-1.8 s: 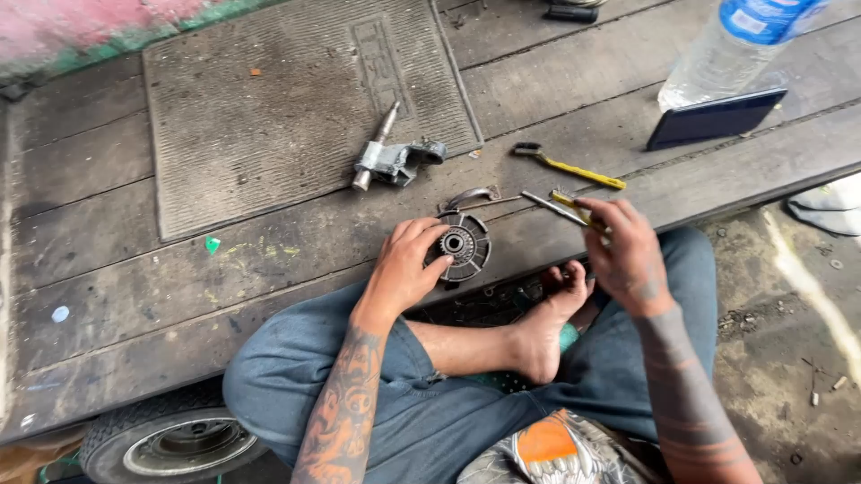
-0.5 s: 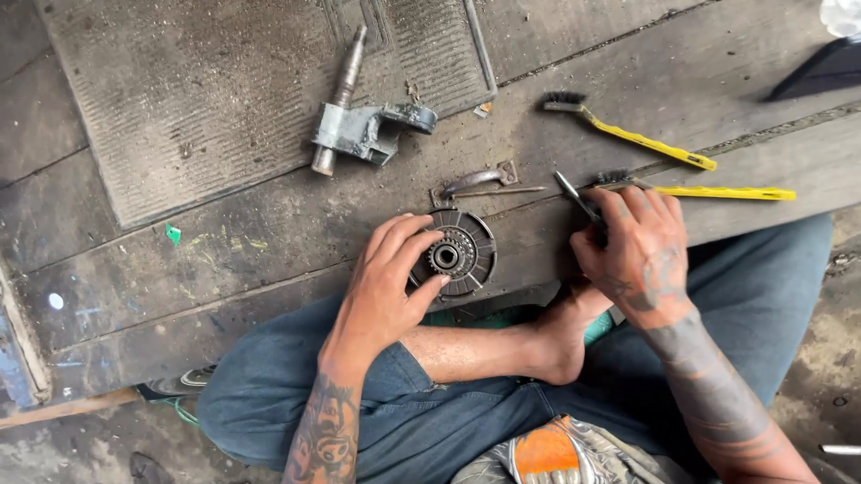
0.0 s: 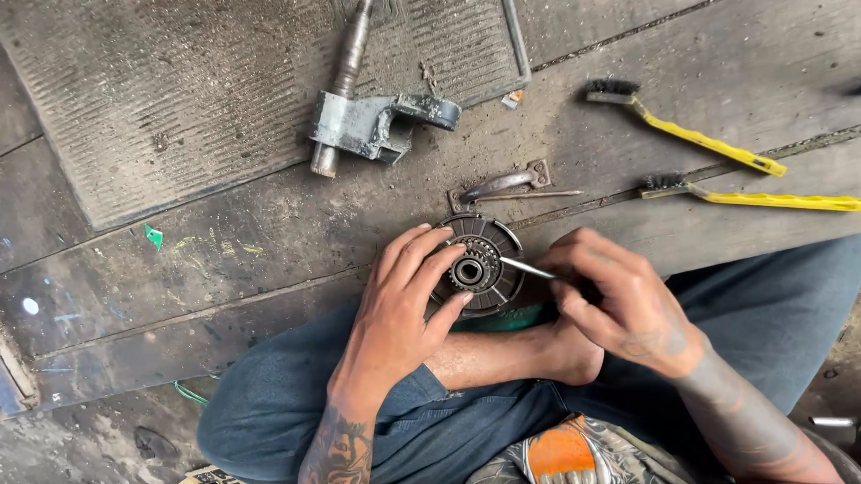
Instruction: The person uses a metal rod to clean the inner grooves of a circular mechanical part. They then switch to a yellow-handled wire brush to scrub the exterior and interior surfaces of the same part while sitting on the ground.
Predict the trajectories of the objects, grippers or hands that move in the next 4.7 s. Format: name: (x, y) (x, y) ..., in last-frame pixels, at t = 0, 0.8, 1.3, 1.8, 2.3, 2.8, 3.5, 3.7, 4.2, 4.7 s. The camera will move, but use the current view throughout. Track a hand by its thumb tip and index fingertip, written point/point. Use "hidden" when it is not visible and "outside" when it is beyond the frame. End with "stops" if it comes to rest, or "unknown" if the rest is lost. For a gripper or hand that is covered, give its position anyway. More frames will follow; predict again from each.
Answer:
thin silver metal rod: (538, 272) (515, 277) (511, 278) (511, 277) (509, 281) (508, 273) (504, 266) (494, 294) (507, 288) (506, 288)
right hand: (559, 283)/(540, 270) (537, 285)/(521, 269) (539, 283)/(526, 282) (539, 281)/(522, 280) (540, 283)/(521, 281) (540, 282)/(523, 277) (538, 285)/(518, 272) (527, 313)/(503, 302) (533, 302)/(528, 299) (533, 300)/(521, 293)

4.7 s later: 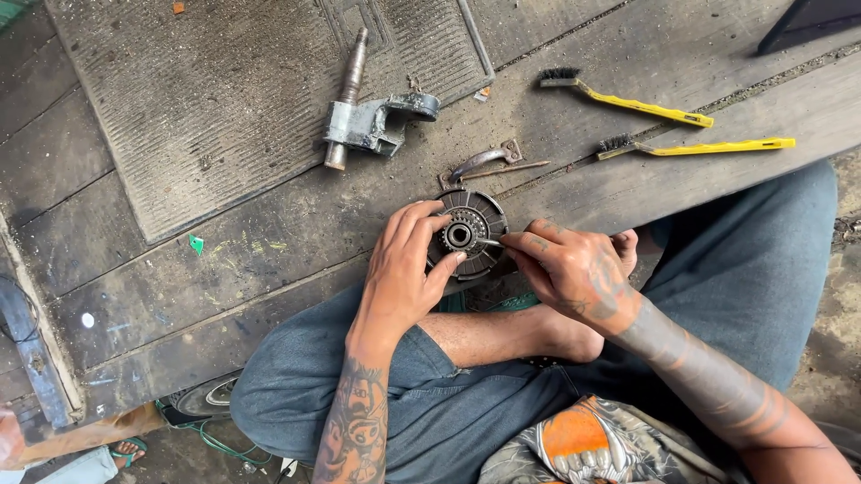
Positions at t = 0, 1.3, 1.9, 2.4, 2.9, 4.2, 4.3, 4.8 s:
right hand: (518, 250)/(508, 247) (521, 250)/(514, 251) (519, 250)/(518, 257) (515, 259)/(521, 266) (514, 266)/(507, 264) (520, 263)/(507, 264) (519, 263)/(507, 267) (531, 263)/(521, 263)

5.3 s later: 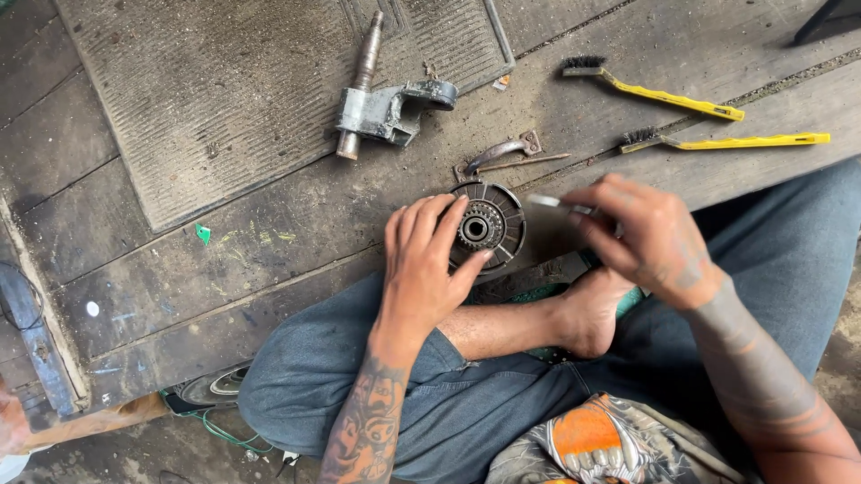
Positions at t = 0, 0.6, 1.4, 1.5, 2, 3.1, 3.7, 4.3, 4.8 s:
thin silver metal rod: (568, 206) (571, 179) (568, 178) (567, 178) (568, 178) (568, 183) (570, 192) stops
left hand: (489, 252)/(465, 200) (489, 247)/(459, 211) (492, 255)/(467, 216) (492, 251)/(468, 214) (490, 248)/(468, 211) (485, 253)/(467, 210) (486, 251)/(465, 214) (495, 246)/(461, 225) (496, 248)/(473, 198)
right hand: (574, 221)/(566, 203) (586, 189)/(580, 177) (582, 189)/(574, 178) (582, 189)/(574, 178) (581, 189)/(573, 178) (578, 193)/(573, 182) stops

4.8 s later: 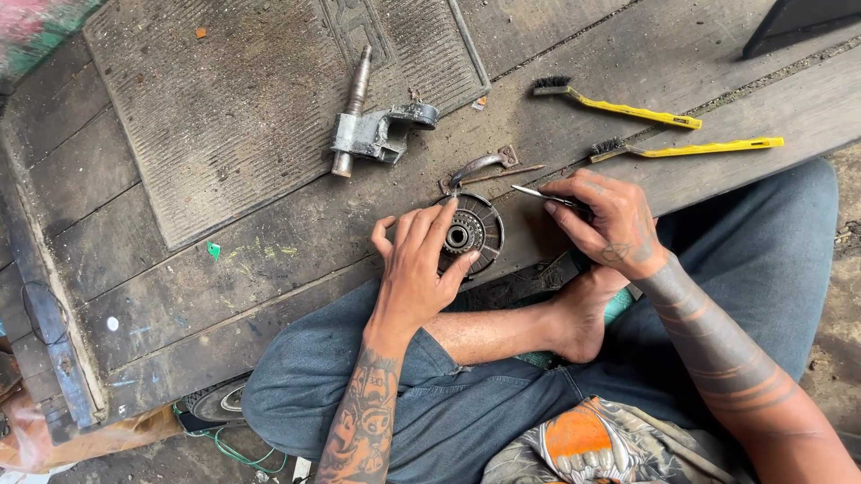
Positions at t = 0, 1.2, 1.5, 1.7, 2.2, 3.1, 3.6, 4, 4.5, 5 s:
thin silver metal rod: (549, 198) (557, 182) stops
thin wooden stick: (503, 173) (503, 173) (503, 173) (503, 173) (503, 173) (503, 173) (503, 173) (498, 175) (492, 177) (495, 202)
left hand: (479, 251)/(455, 205) (470, 259)/(456, 218) (468, 258)/(455, 218) (470, 257)/(455, 218) (478, 253)/(453, 221) (480, 253)/(445, 214) (438, 232)/(390, 187) (476, 269)/(411, 195) (482, 282)/(430, 195) (476, 260)/(462, 216)
right hand: (548, 202)/(543, 192) (489, 281)/(482, 203) (485, 275)/(475, 198) (486, 276)/(483, 188) (475, 280)/(482, 198) (474, 282)/(485, 208) (483, 294)/(497, 197) (514, 180)/(507, 157) (523, 197)/(519, 176) (520, 170)/(524, 162)

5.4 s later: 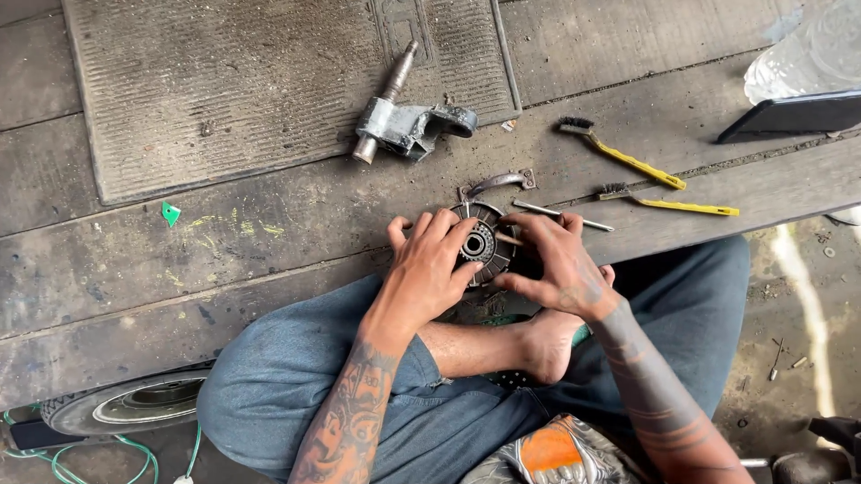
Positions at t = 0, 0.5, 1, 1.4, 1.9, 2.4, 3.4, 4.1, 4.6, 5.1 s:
left hand: (475, 269)/(472, 224) (478, 267)/(467, 227) (490, 262)/(459, 244) (482, 269)/(476, 219) (495, 264)/(462, 232) (484, 264)/(470, 226) (479, 268)/(472, 233) (485, 265)/(459, 236) (491, 253)/(453, 245) (492, 255)/(450, 249)
right hand: (494, 285)/(501, 218) (496, 287)/(508, 220) (493, 286)/(511, 220) (495, 294)/(521, 209) (492, 292)/(516, 214) (494, 297)/(504, 206) (496, 297)/(501, 207) (491, 294)/(497, 209) (484, 292)/(504, 218) (485, 289)/(503, 218)

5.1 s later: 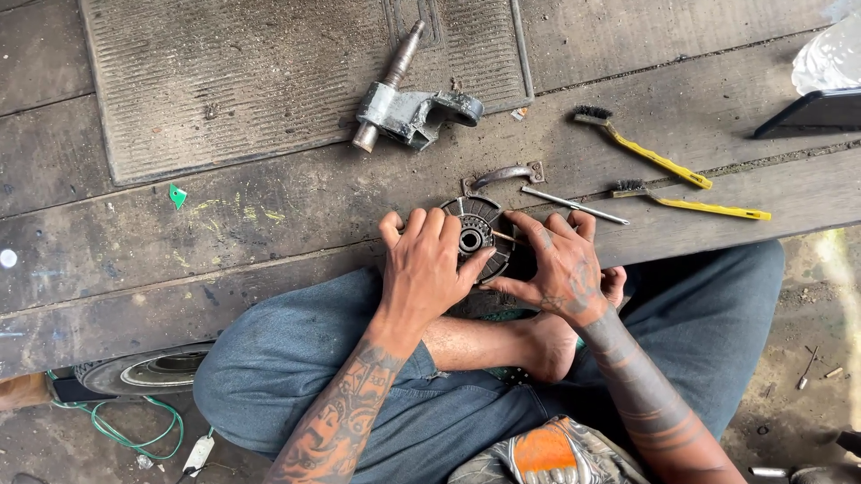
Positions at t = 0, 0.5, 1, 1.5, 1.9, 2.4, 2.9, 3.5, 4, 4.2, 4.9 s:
round metal clutch with gear: (471, 239) (473, 240) (477, 244) (478, 244) (477, 246) (476, 246) (475, 248) (474, 245) (473, 243) (472, 243) (329, 181)
thin wooden stick: (504, 237) (529, 236) (521, 238) (523, 238) (537, 222) (536, 221) (537, 220) (541, 220) (541, 221) stops
left hand: (493, 253)/(450, 245) (479, 265)/(465, 227) (493, 264)/(460, 237) (492, 269)/(462, 237) (491, 263)/(458, 241) (485, 271)/(473, 231) (496, 263)/(456, 240) (498, 265)/(461, 234) (488, 296)/(481, 191) (487, 280)/(477, 192) (377, 199)/(287, 152)
right hand: (487, 286)/(509, 213) (500, 296)/(537, 199) (498, 294)/(528, 204) (501, 290)/(530, 204) (533, 249)/(540, 199) (531, 249)/(542, 199) (528, 248)/(542, 200) (543, 244)/(544, 215) (540, 245)/(548, 217) (541, 245)/(545, 220) (555, 242)/(554, 225)

